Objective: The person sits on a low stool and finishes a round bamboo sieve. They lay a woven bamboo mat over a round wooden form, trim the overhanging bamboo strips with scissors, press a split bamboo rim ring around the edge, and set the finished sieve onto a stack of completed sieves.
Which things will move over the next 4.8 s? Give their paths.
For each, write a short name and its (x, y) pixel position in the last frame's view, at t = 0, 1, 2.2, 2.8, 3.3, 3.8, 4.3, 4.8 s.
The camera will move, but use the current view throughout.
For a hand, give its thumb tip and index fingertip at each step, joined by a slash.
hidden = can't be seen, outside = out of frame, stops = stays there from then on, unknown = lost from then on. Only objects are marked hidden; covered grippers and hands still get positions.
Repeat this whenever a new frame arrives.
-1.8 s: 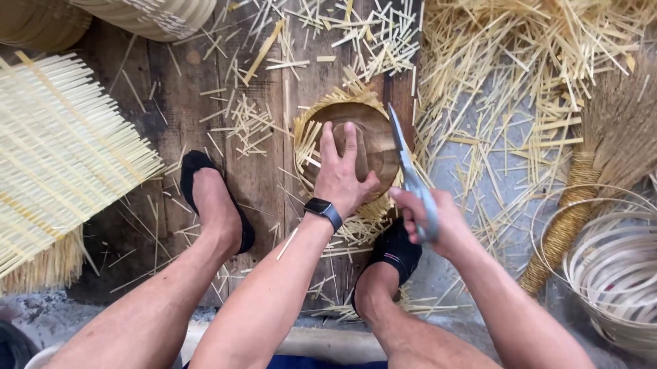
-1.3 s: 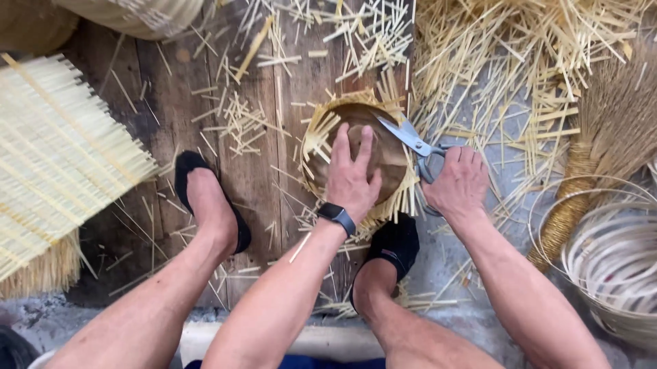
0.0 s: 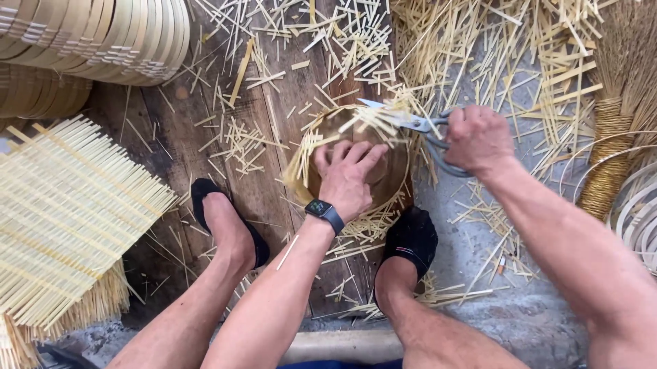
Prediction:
grey metal scissors: (424, 124) (438, 123) (430, 119) (415, 122) (410, 114) (406, 121) (404, 134) (406, 135)
round wooden form: (357, 160) (356, 165) (356, 159) (360, 164) (355, 160) (349, 165) (347, 179) (345, 179)
round woven bamboo sieve: (354, 158) (352, 165) (356, 158) (360, 164) (355, 160) (349, 165) (347, 179) (345, 179)
left hand: (362, 182)/(384, 147) (380, 174)/(316, 142) (358, 183)/(351, 124) (353, 184)/(385, 142) (382, 187)/(382, 158) (356, 205)/(372, 184) (353, 224)/(346, 213) (360, 209)/(354, 210)
right hand: (455, 130)/(467, 127) (457, 136)/(482, 123) (462, 123)/(474, 122) (433, 129)/(457, 120) (438, 129)/(454, 116) (431, 132)/(451, 117) (430, 146)/(448, 126) (426, 141)/(443, 137)

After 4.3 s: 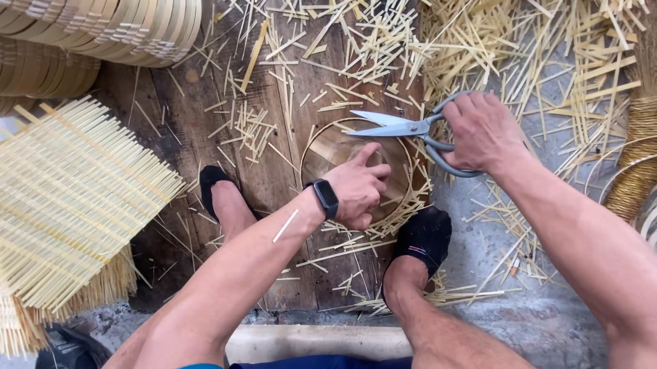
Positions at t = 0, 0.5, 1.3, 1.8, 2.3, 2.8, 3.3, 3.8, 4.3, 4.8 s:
grey metal scissors: (419, 128) (421, 129) (509, 86) stops
round wooden form: (357, 172) (356, 173) (368, 175) (367, 174) (375, 149) (389, 162) (418, 193) (483, 179) (388, 162) (394, 161)
round woven bamboo sieve: (357, 172) (356, 173) (368, 175) (367, 174) (375, 150) (377, 151) (341, 170) (323, 150) (122, 1) outside
left hand: (362, 218)/(356, 207) (370, 204)/(364, 205) (383, 122)/(372, 121) (320, 170)/(314, 165) (353, 190)/(356, 184) (343, 199)/(337, 175) (297, 134)/(306, 146) (369, 164)/(346, 135) (139, 75)/(155, 51) outside
right hand: (446, 141)/(466, 121) (442, 136)/(460, 132) (411, 169)/(418, 168) (418, 182)/(425, 182) (412, 181)/(411, 179) (407, 178)/(421, 159) (462, 204)/(425, 163) (523, 187)/(491, 158) (409, 176)/(399, 154) (454, 177)/(420, 173)

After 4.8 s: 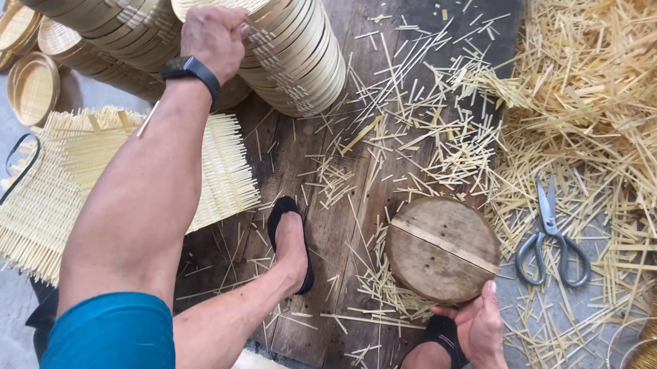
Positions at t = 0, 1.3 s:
square woven bamboo mat: (174, 174) (433, 216)
left hand: (234, 20)/(247, 13) (390, 231)/(390, 207)
right hand: (494, 283)/(460, 269) (477, 250)/(478, 239)

